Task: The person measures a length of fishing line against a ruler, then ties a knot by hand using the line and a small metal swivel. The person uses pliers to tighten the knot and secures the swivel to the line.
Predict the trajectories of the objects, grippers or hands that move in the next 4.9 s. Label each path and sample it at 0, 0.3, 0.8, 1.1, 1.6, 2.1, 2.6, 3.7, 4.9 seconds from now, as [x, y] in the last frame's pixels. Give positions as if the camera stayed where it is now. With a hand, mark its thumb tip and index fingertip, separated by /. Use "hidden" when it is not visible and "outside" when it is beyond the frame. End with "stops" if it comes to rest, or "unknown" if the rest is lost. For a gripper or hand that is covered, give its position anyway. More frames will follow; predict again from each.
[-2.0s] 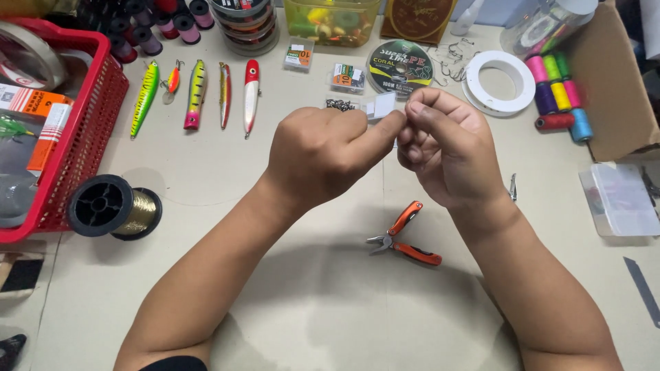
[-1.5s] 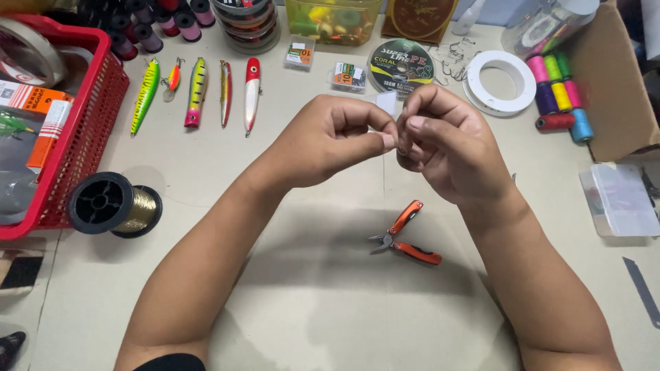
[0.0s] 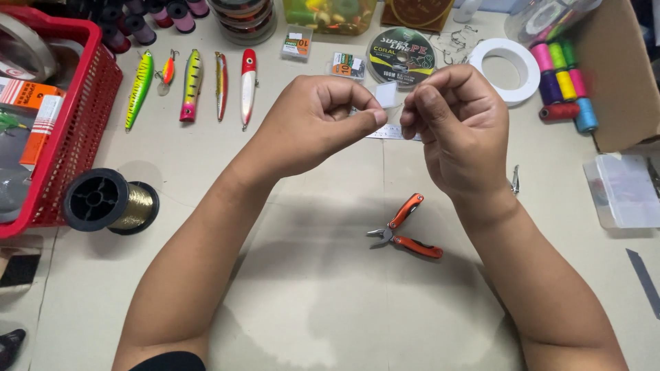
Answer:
thin fishing line: [397, 105] [398, 115] [400, 123] [392, 117] [381, 119] [383, 117] stops
small metal swivel: [384, 114] [383, 124] [395, 129] [377, 122] [377, 119] hidden hidden [382, 114] [381, 115]
left hand: [383, 114]/[373, 128] [384, 120]/[373, 133] [391, 128]/[378, 142] [381, 122]/[373, 133] [374, 117]/[365, 130] [360, 77]/[371, 46] [374, 109]/[379, 116] [368, 114]/[364, 121] [369, 107]/[355, 129]
right hand: [424, 89]/[425, 94] [426, 108]/[437, 88] [428, 113]/[442, 98] [426, 108]/[408, 95] [389, 120]/[391, 120] [388, 116]/[391, 116] [389, 114]/[392, 118] [409, 117]/[402, 121] [395, 117]/[397, 116]

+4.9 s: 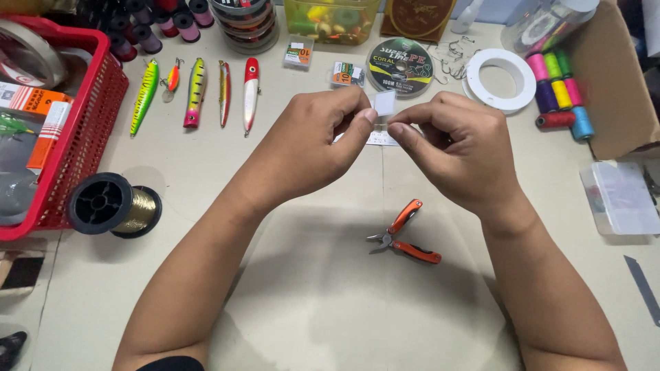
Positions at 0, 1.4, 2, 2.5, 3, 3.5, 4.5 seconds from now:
thin fishing line: [383, 122] [379, 93] [364, 151] [385, 130] [406, 100] [415, 93] [409, 96]
left hand: [368, 115]/[355, 136] [369, 88]/[336, 120] [337, 119]/[369, 117] [367, 95]/[397, 90] [386, 57]/[429, 94] [392, 99]/[403, 110] [377, 118]/[386, 109]
right hand: [394, 124]/[396, 124] [425, 99]/[417, 71] [368, 158]/[369, 148] [398, 128]/[390, 132] [417, 102]/[418, 67] [444, 83]/[436, 81] [461, 85]/[439, 75]

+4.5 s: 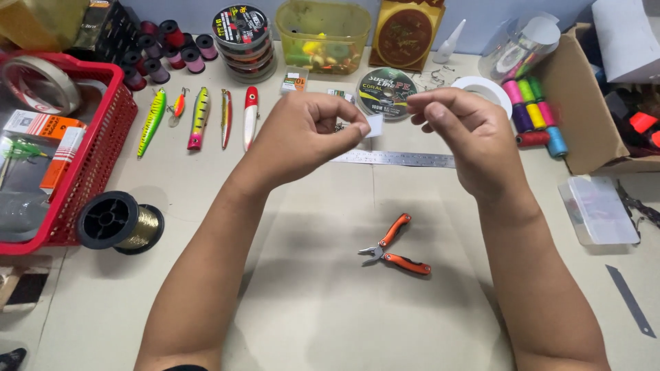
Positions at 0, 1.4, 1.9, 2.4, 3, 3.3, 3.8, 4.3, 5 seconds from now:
thin fishing line: [387, 117] [384, 136] [379, 122] [371, 119] [360, 104] [367, 116] [372, 130] [374, 114] [386, 139]
left hand: [359, 136]/[367, 129] [377, 139]/[381, 135] [362, 127]/[370, 121] [332, 121]/[340, 123] [327, 113]/[332, 111] [350, 117]/[346, 124] [355, 119]/[352, 129] [333, 114]/[332, 124] [385, 130]/[382, 145]
right hand: [430, 108]/[413, 100] [434, 104]/[404, 100] [392, 128]/[389, 119] [400, 122]/[398, 118] [457, 90]/[451, 74] [415, 130]/[407, 96] [397, 146]/[385, 140] [418, 119]/[418, 111] [386, 149]/[387, 144]

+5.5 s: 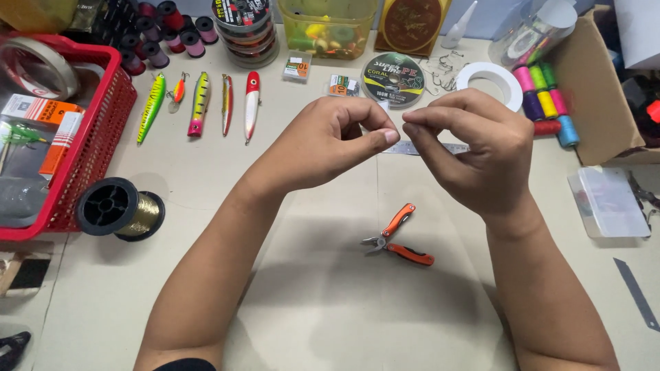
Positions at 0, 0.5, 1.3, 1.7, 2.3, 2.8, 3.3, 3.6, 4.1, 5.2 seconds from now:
thin fishing line: [401, 129] [392, 124] [397, 134] [398, 136] [398, 128] [407, 112] [410, 117] [404, 121] [398, 127] [404, 124]
small metal swivel: hidden hidden [363, 146] [362, 146] hidden hidden hidden hidden [397, 127] hidden
left hand: [395, 134]/[392, 147] [386, 123]/[378, 136] [395, 139]/[399, 148] [388, 135]/[386, 146] [394, 131]/[388, 146] [398, 112]/[400, 122] [404, 122]/[403, 137] [398, 126]/[394, 135] [387, 133]/[391, 131] [408, 138]/[404, 106]
right hand: [409, 116]/[411, 115] [423, 109]/[421, 87] [421, 130]/[410, 135] [431, 124]/[418, 136] [427, 119]/[406, 122] [420, 121]/[420, 116] [416, 117]/[420, 111] [410, 118]/[422, 101] [404, 128]/[432, 128] [410, 117]/[411, 121]

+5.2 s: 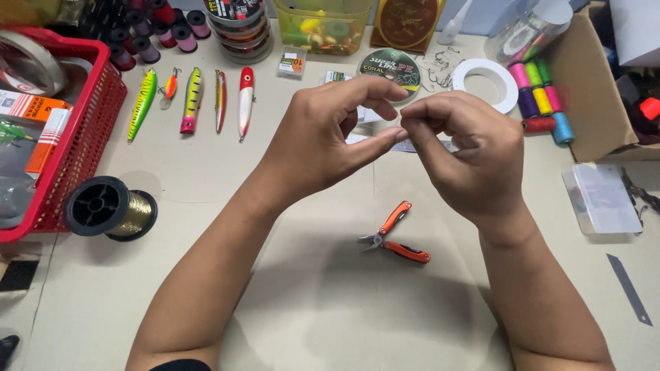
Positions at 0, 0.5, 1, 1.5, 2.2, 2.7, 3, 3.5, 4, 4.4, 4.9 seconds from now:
left hand: [406, 135]/[401, 102] [386, 113]/[392, 111] [391, 118]/[393, 125] [391, 117]/[395, 124] [394, 118]/[391, 129] [396, 120]/[393, 122] [400, 117]/[400, 114] [398, 121]/[394, 125] [394, 119]/[391, 125] [393, 120]/[389, 128] [392, 129]/[393, 131]
right hand: [407, 114]/[408, 117] [403, 120]/[403, 115] [407, 115]/[405, 111] [415, 125]/[409, 126] [403, 113]/[407, 128] [407, 117]/[406, 121] [414, 114]/[409, 123] [416, 108]/[415, 109] [409, 111]/[404, 112] [406, 116]/[405, 107] [417, 114]/[414, 112]

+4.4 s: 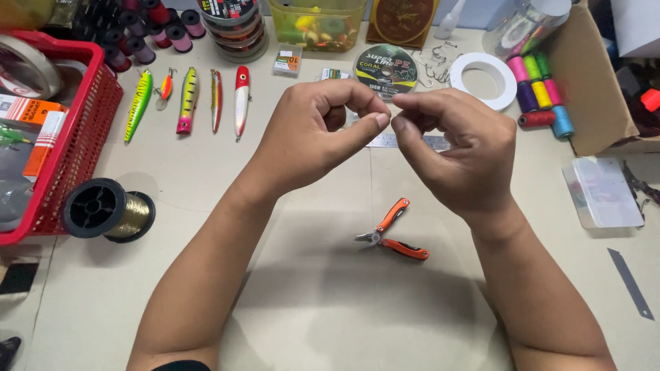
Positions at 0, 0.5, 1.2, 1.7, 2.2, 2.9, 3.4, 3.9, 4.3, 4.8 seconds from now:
thin fishing line: [391, 111] [397, 117] [389, 117] [396, 113] [394, 114] [397, 117] [392, 120] [384, 124] [401, 123] [401, 128]
left hand: [385, 117]/[381, 125] [385, 126]/[386, 128] [387, 119]/[381, 128] [393, 116]/[393, 112] [382, 108]/[385, 110] [389, 116]/[384, 126] [388, 115]/[385, 127] [381, 122]/[378, 135] [397, 123]/[399, 116] [390, 117]/[387, 127]
right hand: [398, 112]/[397, 103] [409, 110]/[407, 108] [405, 117]/[396, 118] [404, 115]/[398, 117] [405, 117]/[400, 119] [409, 115]/[409, 123] [401, 115]/[401, 123] [398, 121]/[397, 128] [406, 126]/[407, 124] [407, 128]/[410, 133]

